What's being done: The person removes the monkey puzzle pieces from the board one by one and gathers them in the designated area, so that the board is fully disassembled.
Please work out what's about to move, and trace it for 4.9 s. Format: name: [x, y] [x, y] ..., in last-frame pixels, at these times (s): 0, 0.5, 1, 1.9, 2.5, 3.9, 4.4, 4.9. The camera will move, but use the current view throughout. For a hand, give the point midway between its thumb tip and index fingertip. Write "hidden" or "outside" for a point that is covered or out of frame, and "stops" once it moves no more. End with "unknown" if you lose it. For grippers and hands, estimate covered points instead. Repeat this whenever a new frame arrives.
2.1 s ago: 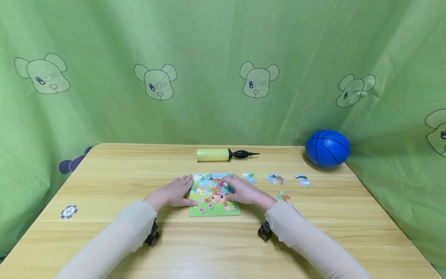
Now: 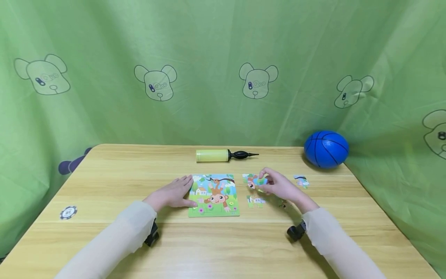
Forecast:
blue and orange puzzle piece with green tree: [257, 182] [291, 184] [310, 196] [312, 201] stops
right hand: [269, 183] [302, 184] [320, 192] [323, 194] [297, 180] [215, 200] stops

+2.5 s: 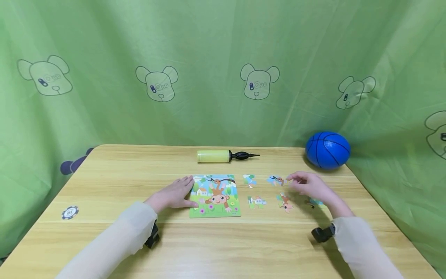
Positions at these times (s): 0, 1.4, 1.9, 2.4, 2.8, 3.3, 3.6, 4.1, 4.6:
green corner puzzle piece with pink and yellow flowers: [199, 209] [199, 209] [199, 208] [199, 207] [200, 205] [206, 201] [221, 205] [253, 223] [264, 237]
right hand: [298, 181] [216, 201] [213, 202] [213, 202] [214, 196] [221, 193] [235, 196] [265, 213] [275, 225]

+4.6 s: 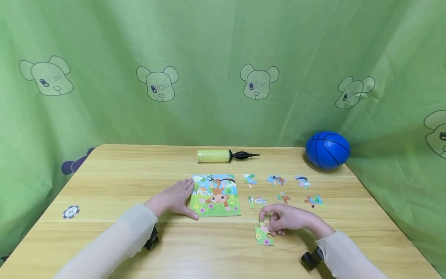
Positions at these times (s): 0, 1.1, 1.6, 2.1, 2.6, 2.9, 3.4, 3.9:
green edge puzzle piece with monkey's smile: [216, 208] [216, 208] [216, 208] [216, 207] [216, 207] [216, 205] [216, 204] [226, 200]
right hand: [274, 224] [245, 203] [230, 204] [231, 205] [231, 202] [230, 199] [231, 198] [241, 194]

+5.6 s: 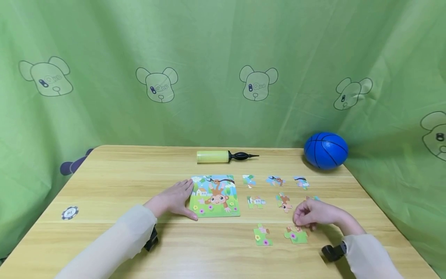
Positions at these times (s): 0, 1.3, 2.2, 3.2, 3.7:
green corner puzzle piece with yellow flower: [232, 208] [232, 208] [230, 204] [253, 199] [290, 211]
right hand: [306, 221] [240, 200] [240, 198] [265, 188] [299, 198]

